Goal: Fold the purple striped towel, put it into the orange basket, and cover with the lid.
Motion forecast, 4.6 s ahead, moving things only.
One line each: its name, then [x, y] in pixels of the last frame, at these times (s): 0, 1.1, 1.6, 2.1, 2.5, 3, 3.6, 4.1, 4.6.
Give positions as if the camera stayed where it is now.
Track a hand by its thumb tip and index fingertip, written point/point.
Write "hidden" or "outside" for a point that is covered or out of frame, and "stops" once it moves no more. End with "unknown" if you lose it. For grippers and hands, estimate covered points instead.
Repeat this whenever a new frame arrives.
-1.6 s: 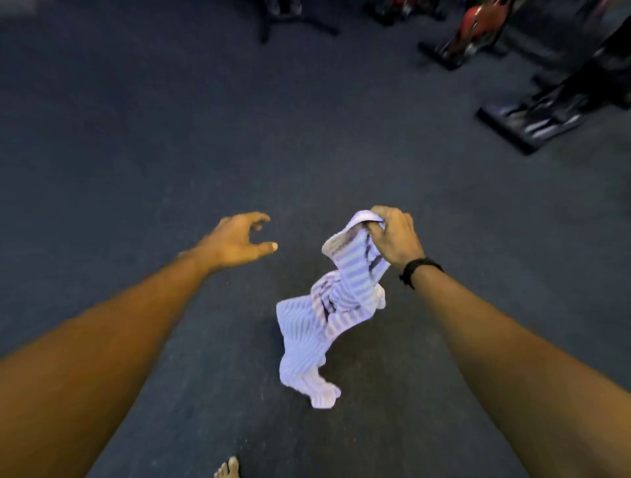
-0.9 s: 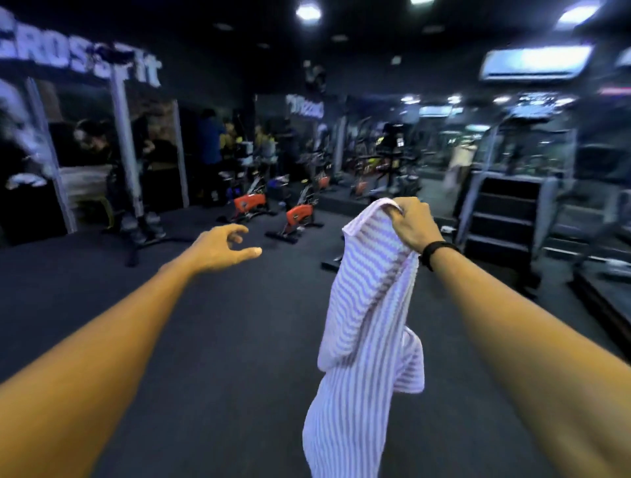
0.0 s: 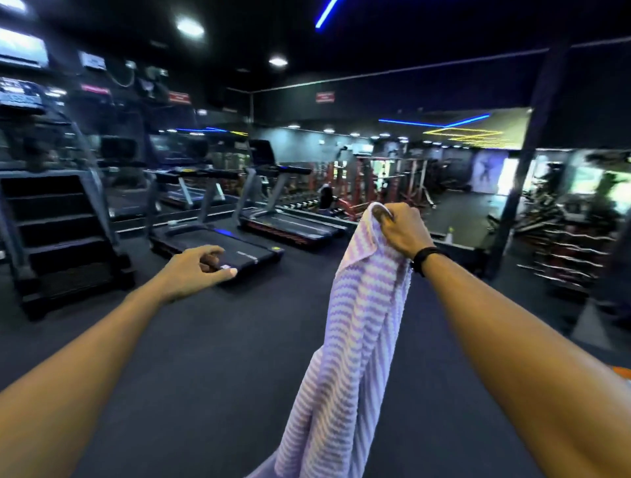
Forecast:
purple striped towel: [350, 350] outside outside outside outside outside outside outside outside
left hand: [237, 274]/[226, 257] [624, 274]/[609, 263] outside outside outside outside outside outside outside
right hand: [374, 205]/[394, 227] outside outside outside outside outside outside outside outside

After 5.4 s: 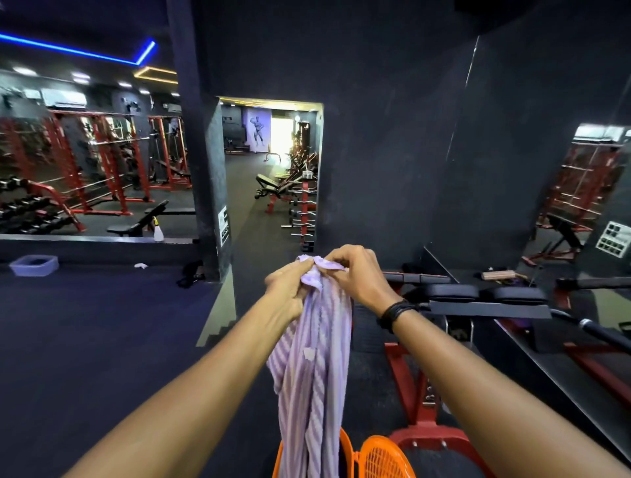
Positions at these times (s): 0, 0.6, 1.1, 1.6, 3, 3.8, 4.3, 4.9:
purple striped towel: [314, 365] [325, 365] [319, 350] [317, 330] [329, 312] [351, 354] [340, 348] [338, 379]
left hand: [318, 264]/[317, 265] [312, 272]/[323, 271] [291, 228]/[302, 235] [229, 247]/[235, 245] [288, 268]/[284, 259] [282, 262]/[286, 267] [288, 256]/[293, 260] [299, 269]/[298, 272]
right hand: [319, 261]/[324, 274] [342, 285]/[324, 279] [352, 348]/[365, 322] [397, 235]/[424, 242] [400, 290]/[388, 285] [412, 277]/[406, 273] [408, 276]/[395, 272] [394, 281]/[389, 281]

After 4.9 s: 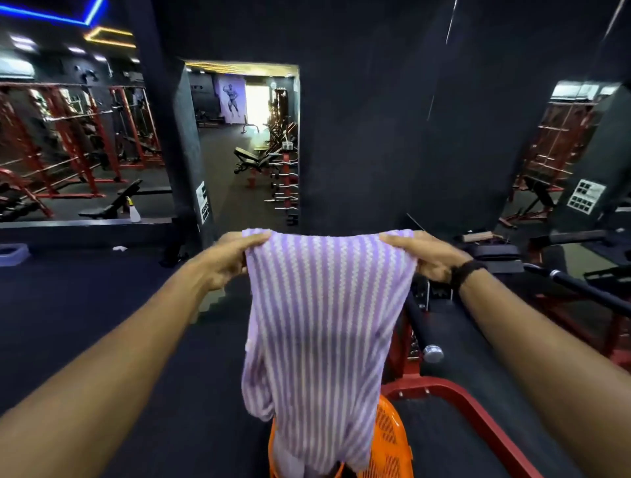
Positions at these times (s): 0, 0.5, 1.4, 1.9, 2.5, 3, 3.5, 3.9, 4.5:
purple striped towel: [323, 340] [325, 318] [318, 307] [308, 318] [321, 274] [316, 302] [318, 314] [322, 316] [318, 295]
left hand: [278, 236]/[279, 240] [277, 206]/[277, 205] [282, 222]/[244, 200] [271, 218]/[262, 212] [296, 248]/[288, 245] [283, 256]/[274, 247] [284, 267]/[278, 249] [297, 259]/[274, 261] [275, 242]/[253, 229]
right hand: [375, 242]/[370, 243] [388, 205]/[380, 211] [379, 229]/[392, 198] [376, 228]/[393, 228] [359, 259]/[350, 244] [357, 252]/[356, 233] [366, 261]/[370, 249] [374, 260]/[392, 256] [375, 267]/[386, 224]

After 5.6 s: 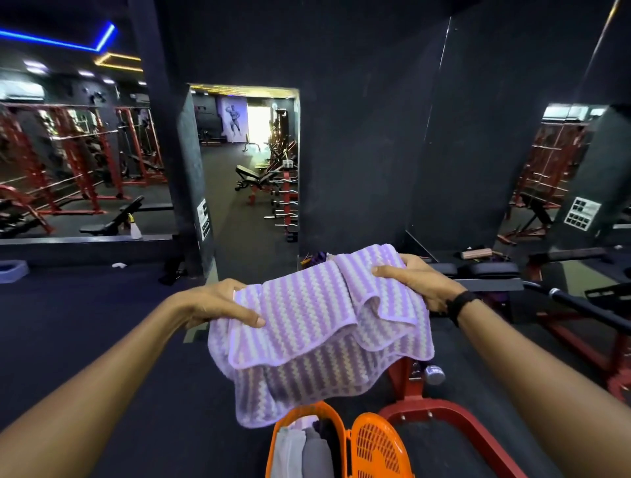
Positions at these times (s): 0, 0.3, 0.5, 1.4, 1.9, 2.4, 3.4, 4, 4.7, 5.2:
purple striped towel: [320, 330] [307, 354] [317, 330] [343, 389] [319, 399] [307, 440] [311, 451] [312, 453] [311, 457] hidden
orange basket lid: [380, 451] [380, 451] [380, 451] [380, 451] [380, 451] [380, 451] [380, 451] [377, 464] hidden hidden
left hand: [262, 323]/[268, 313] [259, 305]/[256, 299] [263, 304]/[263, 294] [248, 368]/[246, 368] [276, 351]/[274, 347] [307, 438]/[312, 422] [294, 470]/[316, 429] [300, 459]/[316, 429] unknown
right hand: [372, 271]/[369, 268] [364, 304]/[357, 298] [368, 299]/[359, 299] [346, 363]/[348, 358] [329, 384]/[346, 385] [304, 460]/[327, 451] [302, 474]/[319, 455] outside unknown

